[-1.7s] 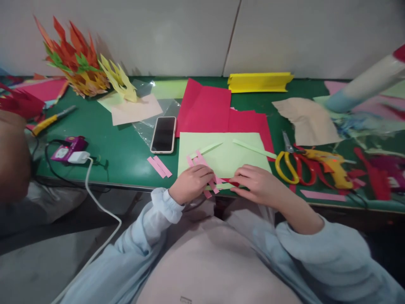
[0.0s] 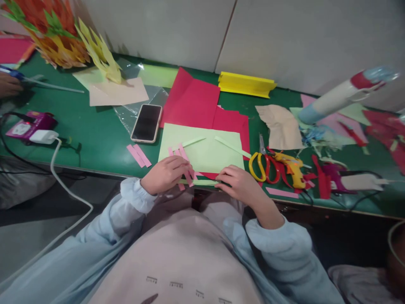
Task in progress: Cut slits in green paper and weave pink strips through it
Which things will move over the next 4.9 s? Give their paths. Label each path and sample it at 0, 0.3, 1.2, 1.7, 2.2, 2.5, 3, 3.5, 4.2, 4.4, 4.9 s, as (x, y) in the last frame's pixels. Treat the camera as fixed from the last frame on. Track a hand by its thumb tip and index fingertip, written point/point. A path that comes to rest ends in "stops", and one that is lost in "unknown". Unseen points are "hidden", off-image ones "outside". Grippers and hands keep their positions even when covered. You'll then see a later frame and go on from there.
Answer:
folded light green paper strip: (200, 182) (198, 182) (198, 182) (196, 183) (194, 182) (193, 182) (192, 188) (192, 188) (193, 186) stops
left hand: (182, 172)/(191, 172) (185, 176)/(193, 172) (185, 176)/(191, 174) (184, 174)/(191, 174) (184, 175)/(191, 174) (183, 173)/(191, 174) (183, 173)/(191, 173) (181, 172)/(192, 173) (180, 195)/(177, 194) (180, 194)/(180, 194) (182, 197)/(183, 195)
right hand: (216, 183)/(216, 182) (217, 180)/(215, 182) (214, 178)/(216, 184) (209, 186)/(211, 183) (207, 182)/(212, 184) (208, 180)/(213, 184) (211, 179)/(212, 182) (210, 178)/(211, 182) (211, 179)/(213, 183) stops

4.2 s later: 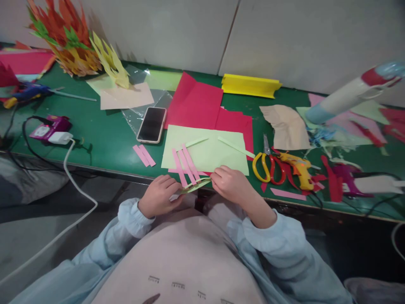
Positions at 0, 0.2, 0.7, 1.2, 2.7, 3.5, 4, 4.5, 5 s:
folded light green paper strip: (196, 186) (197, 185) (198, 186) (197, 186) (196, 193) (196, 190) (192, 190) (189, 191) (193, 187)
left hand: (182, 194)/(179, 192) (182, 193)/(182, 192) (184, 196)/(185, 193) (187, 195)/(186, 191) (186, 191)/(185, 187) (183, 186)/(185, 185) (182, 186)/(186, 183) (180, 190)/(186, 185) (182, 185)/(183, 186)
right hand: (214, 179)/(215, 183) (215, 178)/(216, 182) (216, 178)/(217, 182) (217, 180)/(217, 183) (203, 189)/(198, 189) (202, 186)/(197, 184) (197, 181)/(195, 181) (196, 178)/(195, 180) (196, 177)/(194, 178)

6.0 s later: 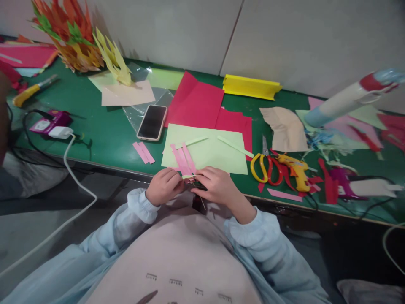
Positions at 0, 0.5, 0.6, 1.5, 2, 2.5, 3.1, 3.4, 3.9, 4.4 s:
left hand: (181, 179)/(180, 185) (181, 179)/(180, 185) (180, 179)/(180, 184) (177, 179)/(191, 173) (181, 177)/(189, 177) (182, 175)/(190, 173) (180, 170)/(191, 171) (183, 170)/(190, 171) (186, 168)/(188, 170) (186, 168)/(189, 168)
right hand: (192, 189)/(195, 179) (194, 183)/(196, 180) (197, 181)/(197, 181) (198, 177)/(197, 179) (200, 178)/(199, 180) (199, 180)/(197, 181) (198, 181)/(196, 181) (197, 180)/(196, 181) (198, 182)/(197, 183) (199, 185)/(196, 184)

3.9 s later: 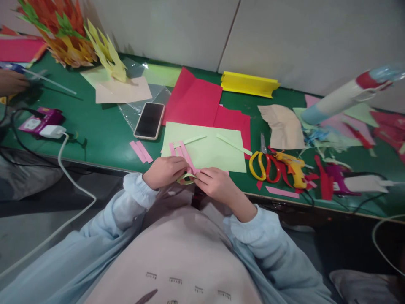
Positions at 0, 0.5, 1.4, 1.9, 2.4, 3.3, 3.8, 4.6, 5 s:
folded light green paper strip: (187, 179) (188, 179) (193, 176) (196, 176) (197, 175) (194, 176) stops
left hand: (185, 167)/(187, 169) (185, 166)/(188, 167) (189, 181)/(189, 170) (189, 182)/(190, 174) (189, 182)/(189, 176) (184, 167)/(191, 170) (188, 163)/(195, 166) stops
right hand: (197, 180)/(196, 181) (198, 183)/(195, 183) (199, 176)/(198, 178) (200, 180)/(197, 177) (202, 177)/(202, 173) (201, 174)/(197, 171) stops

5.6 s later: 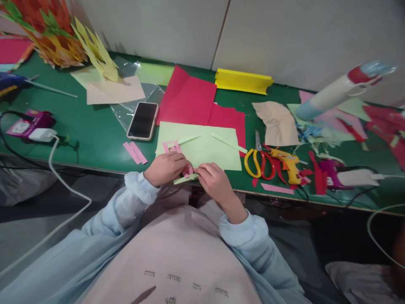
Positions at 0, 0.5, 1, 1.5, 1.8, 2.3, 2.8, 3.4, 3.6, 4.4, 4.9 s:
left hand: (184, 165)/(189, 164) (187, 166)/(188, 164) (186, 169)/(189, 166) (187, 171)/(190, 166) (185, 170)/(189, 167) (184, 169)/(189, 168) (175, 170)/(188, 166) (183, 177)/(188, 167) (178, 175)/(187, 173) (184, 183)/(188, 173) (182, 177)/(188, 171)

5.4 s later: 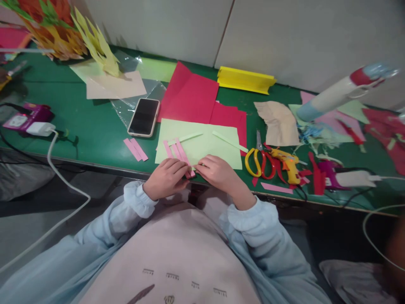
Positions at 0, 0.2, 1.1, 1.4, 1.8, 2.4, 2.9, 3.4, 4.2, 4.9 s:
folded light green paper strip: (194, 172) (194, 170) (194, 170) (193, 168) (193, 168) (190, 169) (182, 168) (183, 167) (189, 168) (181, 168)
left hand: (185, 179)/(192, 169) (186, 178)/(191, 169) (185, 177)/(189, 172) (187, 178)/(190, 169) (191, 171)/(188, 169) (185, 182)/(193, 174) (186, 190)/(198, 181) (183, 189)/(196, 181) (186, 188)/(194, 182) (186, 191)/(197, 181)

